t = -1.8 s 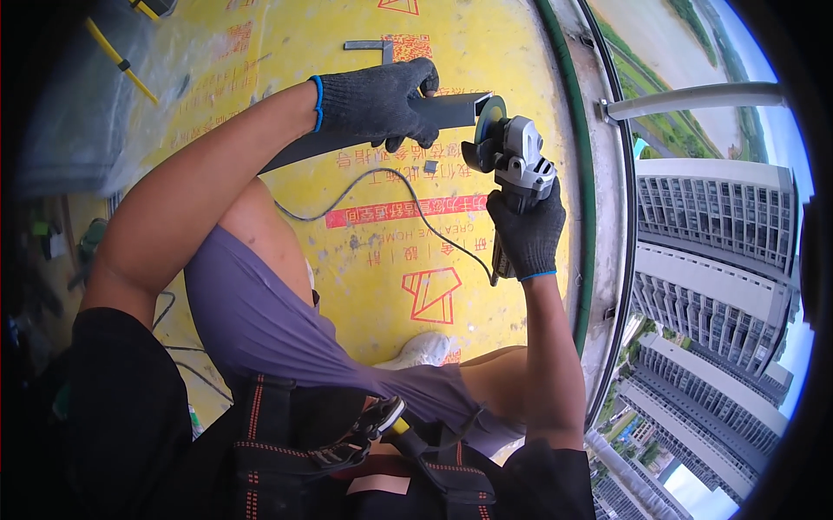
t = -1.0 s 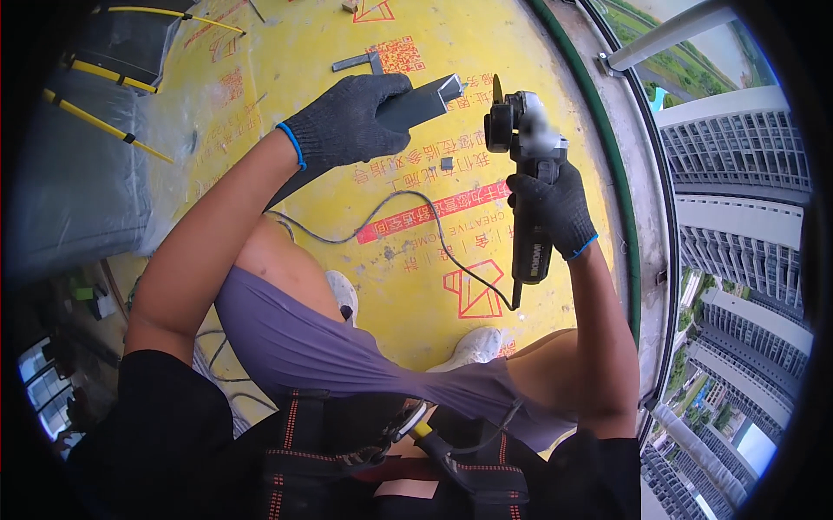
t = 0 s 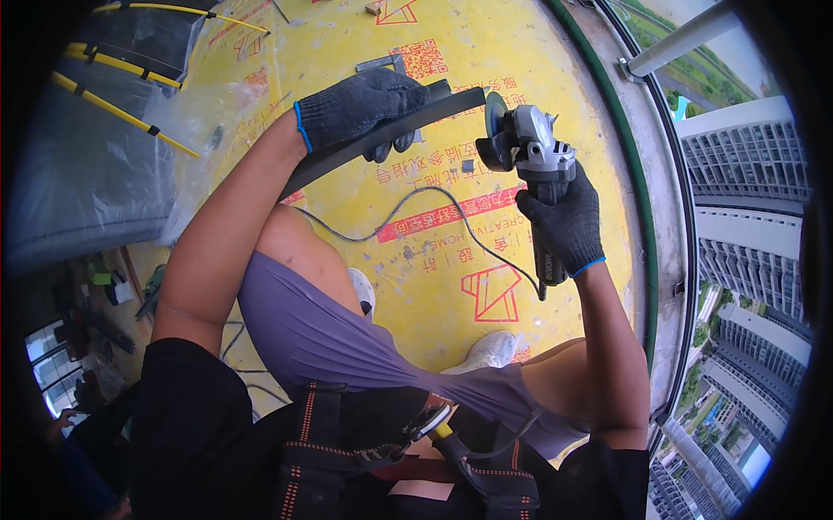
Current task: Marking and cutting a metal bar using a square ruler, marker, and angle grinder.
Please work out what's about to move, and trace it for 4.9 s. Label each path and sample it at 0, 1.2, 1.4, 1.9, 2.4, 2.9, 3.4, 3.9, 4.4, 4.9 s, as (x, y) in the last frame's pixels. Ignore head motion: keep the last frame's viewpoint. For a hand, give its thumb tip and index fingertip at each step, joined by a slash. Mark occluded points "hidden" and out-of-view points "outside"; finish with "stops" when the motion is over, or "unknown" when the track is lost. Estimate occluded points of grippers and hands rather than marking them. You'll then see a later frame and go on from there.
long dark gray metal bar: (371, 140) (436, 101) (439, 103) (442, 104) (440, 110) (439, 111) (437, 115) (439, 114) (443, 105) (403, 103)
black and silver angle grinder: (547, 179) (519, 147) (535, 142) (540, 158) (549, 175) (500, 158) (468, 158) (468, 160) (545, 179) (550, 187)
left hand: (430, 96)/(425, 121) (436, 101)/(420, 110) (438, 104)/(420, 114) (438, 108)/(421, 113) (446, 124)/(425, 113) (450, 121)/(427, 114) (454, 121)/(437, 113) (451, 122)/(439, 111) (444, 136)/(426, 110) (409, 111)/(383, 120)
right hand: (521, 194)/(541, 171) (552, 171)/(581, 155) (569, 168)/(597, 155) (569, 179)/(584, 161) (561, 197)/(564, 161) (550, 178)/(572, 153) (548, 178)/(572, 156) (552, 179)/(576, 155) (571, 164)/(578, 161) (540, 182)/(560, 181)

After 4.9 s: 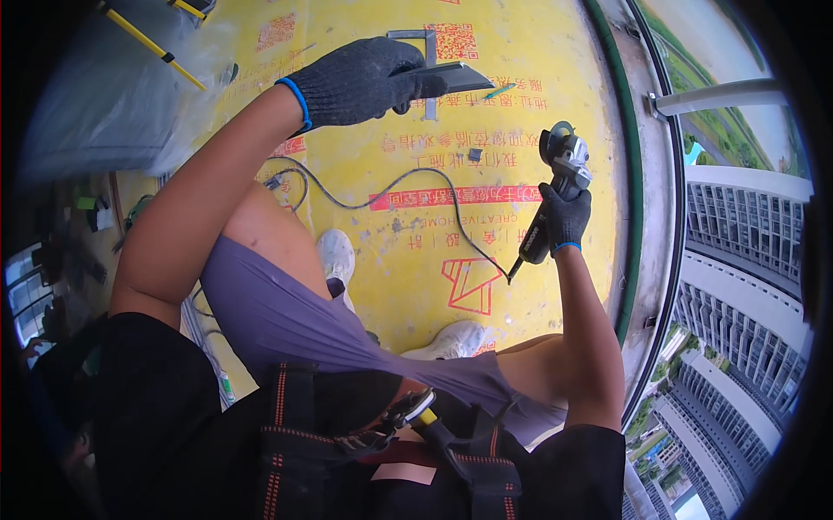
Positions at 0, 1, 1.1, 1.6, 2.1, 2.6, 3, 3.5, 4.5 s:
long dark gray metal bar: (436, 81) (373, 251) (373, 250) (377, 213) (205, 202) (523, 97) (524, 111) (436, 164) (519, 160)
L-shaped metal square ruler: (431, 49) (414, 51) (416, 53) (445, 86) hidden hidden hidden hidden (735, 324)
left hand: (440, 90)/(410, 92) (327, 280)/(327, 215) (330, 282)/(329, 218) (337, 228)/(347, 192) (410, 149)/(409, 93) (499, 137)/(491, 81) (502, 148)/(489, 97) (512, 116)/(531, 135) (554, 127)/(517, 152)
right hand: (543, 187)/(562, 190) (423, 106)/(441, 100) (424, 111)/(439, 109) (470, 97)/(476, 113) (686, 141)/(634, 113) (555, 240)/(504, 236) (666, 249)/(659, 254) (517, 263)/(508, 272) (522, 213)/(464, 226)

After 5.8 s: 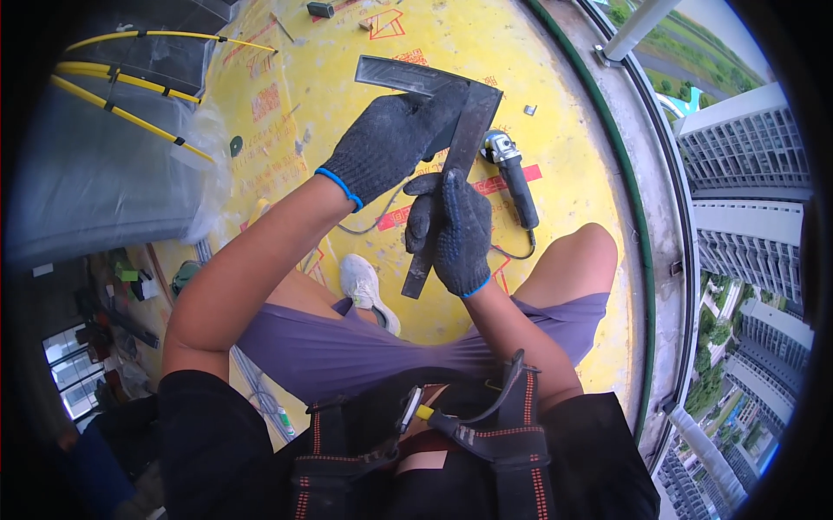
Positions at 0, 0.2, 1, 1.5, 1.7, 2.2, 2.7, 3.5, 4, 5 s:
long dark gray metal bar: (442, 135) (446, 135) (446, 134) (450, 136) (446, 138) (450, 137) (453, 136) (417, 97) (401, 72) (412, 73)
black and silver angle grinder: (513, 177) (513, 177) (513, 177) (513, 177) (513, 177) (513, 177) (513, 177) (513, 177) (507, 168) (463, 125)
L-shaped metal square ruler: (466, 140) (469, 139) (470, 138) (471, 143) (471, 141) (468, 137) (468, 138) (449, 159) (390, 172) (390, 172)
left hand: (457, 98)/(434, 139) (460, 100)/(438, 136) (456, 116)/(451, 121) (468, 105)/(453, 134) (468, 109)/(451, 129) (464, 100)/(451, 138) (459, 116)/(462, 116) (416, 122)/(408, 96) (396, 95)/(388, 67) (402, 94)/(395, 73)
right hand: (457, 173)/(411, 193) (459, 170)/(412, 191) (464, 167)/(418, 187) (462, 168)/(421, 185) (461, 167)/(418, 185) (463, 167)/(422, 186) (464, 167)/(422, 185) (407, 151)/(422, 145) (501, 185)/(526, 175) (540, 122)/(502, 99)

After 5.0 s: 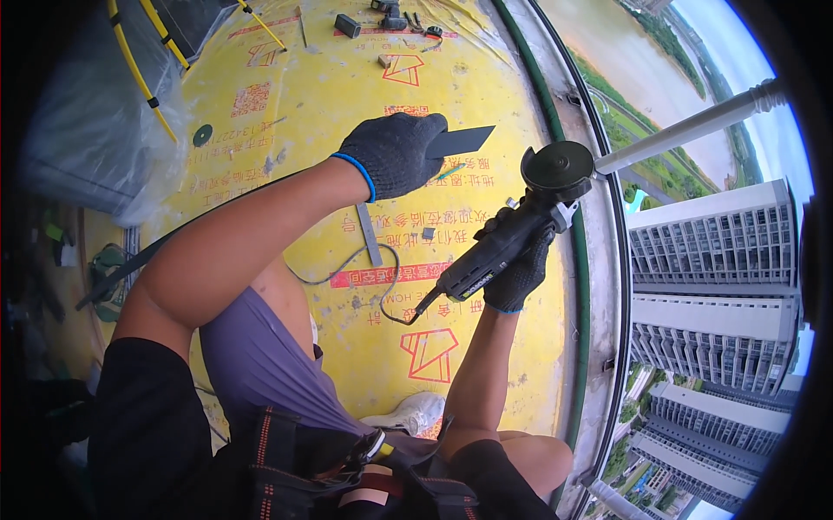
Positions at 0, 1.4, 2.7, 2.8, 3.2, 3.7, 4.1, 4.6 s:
black and silver angle grinder: (514, 231) (465, 235) (466, 243) (468, 242) (468, 244) (465, 243) stops
right hand: (558, 236)/(524, 201) (445, 234)/(454, 223) (449, 234)/(451, 226) (449, 233)/(451, 225) (447, 235)/(451, 226) (443, 235)/(447, 227) (443, 236)/(447, 227) (437, 239)/(447, 227)

